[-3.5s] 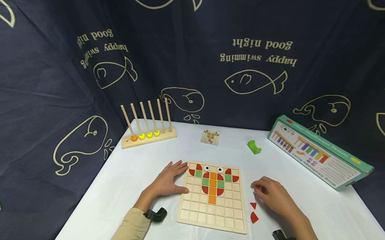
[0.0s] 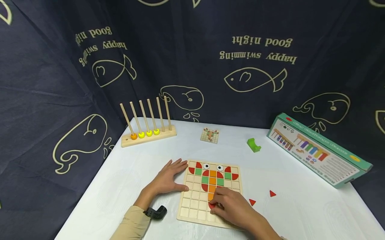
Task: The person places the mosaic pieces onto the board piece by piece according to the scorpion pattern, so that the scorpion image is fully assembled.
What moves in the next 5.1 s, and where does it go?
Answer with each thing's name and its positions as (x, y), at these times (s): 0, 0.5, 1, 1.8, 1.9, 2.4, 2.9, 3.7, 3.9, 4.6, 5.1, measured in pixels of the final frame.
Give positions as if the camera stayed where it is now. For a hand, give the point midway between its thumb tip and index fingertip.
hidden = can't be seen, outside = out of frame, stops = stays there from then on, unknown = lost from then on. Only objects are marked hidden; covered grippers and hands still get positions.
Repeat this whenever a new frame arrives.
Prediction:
red triangle tile: (253, 202) (253, 202) (253, 202) (247, 201) (245, 200) (232, 201) (223, 205) (220, 208) stops
right hand: (211, 211) (232, 205) (249, 203) (246, 204) (245, 203) (232, 203) (223, 207) (219, 210) stops

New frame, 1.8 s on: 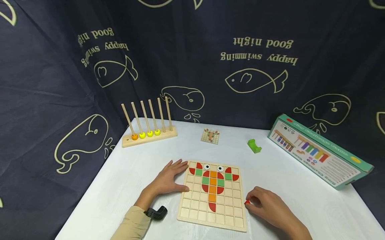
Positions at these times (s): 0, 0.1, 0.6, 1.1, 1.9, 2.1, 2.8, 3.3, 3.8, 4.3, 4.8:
wooden grid puzzle board: (212, 194) (212, 194) (212, 194) (212, 194) (212, 194) (212, 194) (212, 194) (212, 194) (212, 194) (212, 194) (216, 185)
red triangle tile: (248, 202) (246, 201) (233, 201) (223, 206) (220, 209) (220, 210) (219, 210) (220, 211) (220, 211) (220, 210) (224, 200)
right hand: (247, 205) (245, 204) (233, 204) (223, 208) (219, 211) (219, 212) (219, 212) (221, 212) (220, 214) (219, 213) (223, 204)

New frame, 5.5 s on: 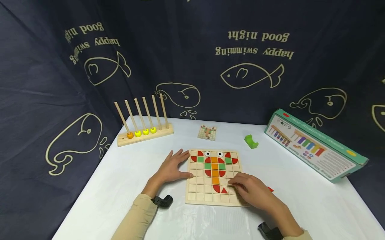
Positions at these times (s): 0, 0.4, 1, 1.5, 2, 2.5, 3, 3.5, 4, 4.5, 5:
red triangle tile: (271, 189) (271, 189) (270, 189) (249, 190) (230, 196) (224, 198) stops
right hand: (233, 187) (262, 190) (271, 192) (249, 194) (230, 200) (225, 200) (223, 201) (224, 196) (224, 196) (225, 196) (229, 192)

